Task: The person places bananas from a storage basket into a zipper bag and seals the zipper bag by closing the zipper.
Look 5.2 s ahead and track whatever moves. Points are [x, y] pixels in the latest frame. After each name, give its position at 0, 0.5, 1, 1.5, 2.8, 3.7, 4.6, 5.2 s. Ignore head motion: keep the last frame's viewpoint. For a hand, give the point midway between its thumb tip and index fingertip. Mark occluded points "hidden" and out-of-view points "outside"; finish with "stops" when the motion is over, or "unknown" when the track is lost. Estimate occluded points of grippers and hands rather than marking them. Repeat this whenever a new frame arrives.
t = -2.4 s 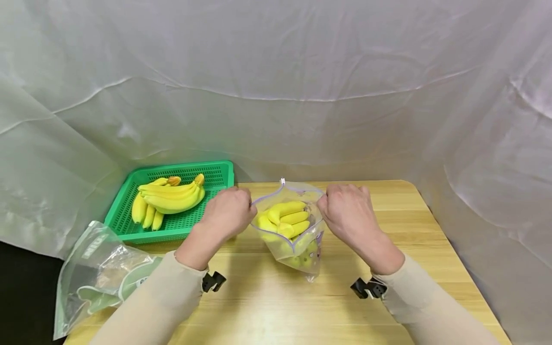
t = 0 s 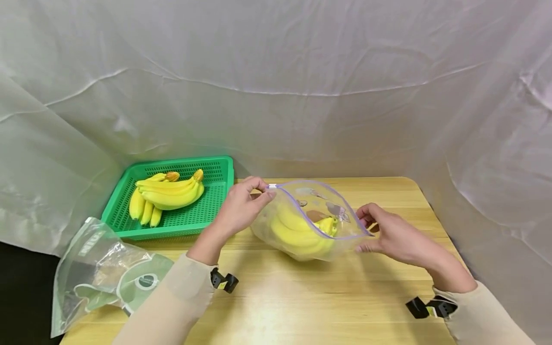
clear zipper bag with purple zip and pink cartoon print: [307, 221] [301, 229] [302, 231] [299, 234] [306, 240] [311, 242] [306, 240] [305, 239]
bunch of yellow bananas: [303, 236] [304, 238] [306, 239] [305, 239] [308, 251] [312, 253] [306, 252] [306, 249]
left hand: [272, 195] [248, 209] [248, 212] [245, 212] [262, 220] [262, 228] [258, 223] [255, 221]
right hand: [355, 233] [364, 213] [355, 201] [348, 207] [287, 216] [271, 226] [279, 221] [289, 217]

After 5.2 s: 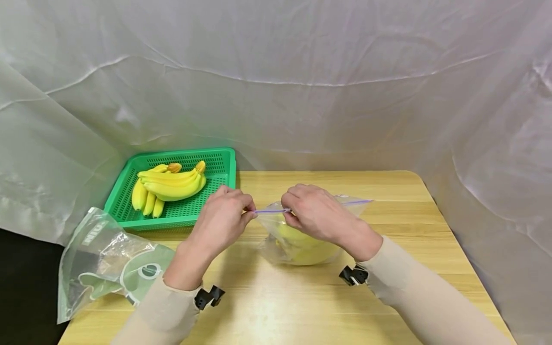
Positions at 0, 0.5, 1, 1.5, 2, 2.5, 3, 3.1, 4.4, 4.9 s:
clear zipper bag with purple zip and pink cartoon print: [306, 233] [306, 233] [304, 232] [303, 231] [302, 231] [301, 230] [300, 230] [301, 230] [306, 222] [315, 186]
bunch of yellow bananas: [307, 242] [308, 242] [307, 240] [307, 237] [306, 235] [306, 234] [306, 233] [306, 233] [311, 229] [319, 186]
left hand: [257, 215] [260, 213] [255, 213] [252, 211] [250, 211] [248, 211] [247, 210] [247, 210] [251, 197] [267, 178]
right hand: [291, 211] [293, 211] [300, 209] [310, 206] [319, 204] [325, 204] [331, 203] [333, 203] [364, 185] [373, 167]

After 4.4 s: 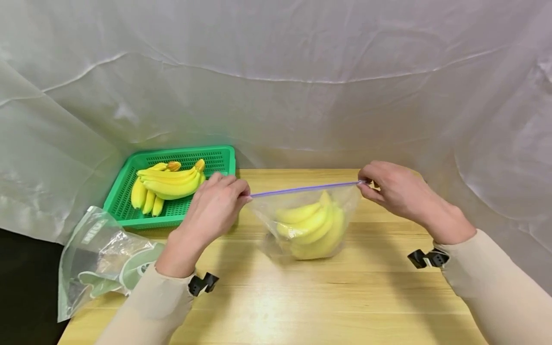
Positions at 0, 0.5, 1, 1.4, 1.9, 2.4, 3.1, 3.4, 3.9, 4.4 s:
clear zipper bag with purple zip and pink cartoon print: [306, 220] [316, 184] [320, 214] [320, 239] [320, 244] [317, 237] [319, 229] [323, 224] [351, 216] [399, 201]
bunch of yellow bananas: [311, 227] [319, 184] [321, 217] [321, 233] [323, 233] [321, 228] [321, 219] [323, 215] [348, 209] [397, 194]
left hand: [251, 196] [266, 176] [275, 236] [279, 284] [306, 236] [310, 237] [271, 211] [240, 208] stops
right hand: [364, 184] [374, 165] [381, 226] [380, 269] [346, 242] [330, 245] [310, 235] [315, 235] [343, 224] [391, 208]

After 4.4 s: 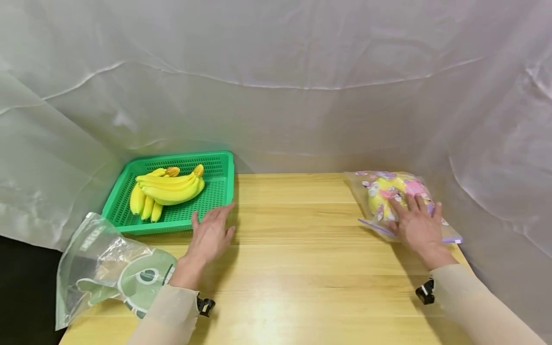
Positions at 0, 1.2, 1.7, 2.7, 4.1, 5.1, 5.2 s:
clear zipper bag with purple zip and pink cartoon print: [395, 203] [405, 196] stops
bunch of yellow bananas: [393, 196] [401, 190] stops
clear zipper bag with green dinosaur print: [113, 269] [113, 269] [113, 269] [113, 269] [198, 260] [281, 253] [287, 243]
left hand: [235, 214] [236, 214] [233, 214] [218, 221] [201, 235] [294, 249] [291, 245]
right hand: [388, 210] [392, 199] [393, 203] [390, 207] stops

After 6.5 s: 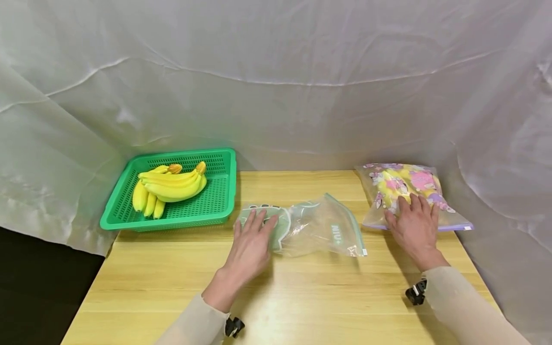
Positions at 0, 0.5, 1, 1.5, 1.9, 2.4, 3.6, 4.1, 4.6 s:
clear zipper bag with green dinosaur print: [302, 228] [303, 227] [298, 234] [299, 233] [298, 233] [297, 230] [289, 238] stops
left hand: [271, 226] [282, 224] [276, 239] [279, 238] [286, 243] [290, 232] [300, 233] [332, 230] [335, 233]
right hand: [395, 204] [351, 204] [341, 222] [351, 217] [349, 218] [345, 211] [331, 224] [353, 220] [352, 227]

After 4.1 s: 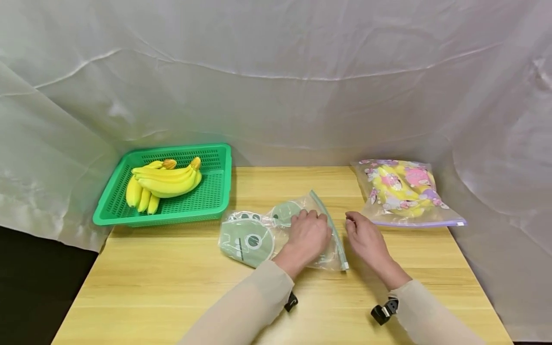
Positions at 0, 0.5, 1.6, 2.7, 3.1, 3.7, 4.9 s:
clear zipper bag with green dinosaur print: [283, 235] [283, 235] [315, 200] [299, 210] [295, 209] [323, 216] [306, 218]
left hand: [328, 226] [330, 229] [333, 209] [269, 230] [254, 228] [278, 205] [297, 193]
right hand: [348, 216] [347, 223] [359, 195] [317, 185] [322, 182] [362, 178] [343, 193]

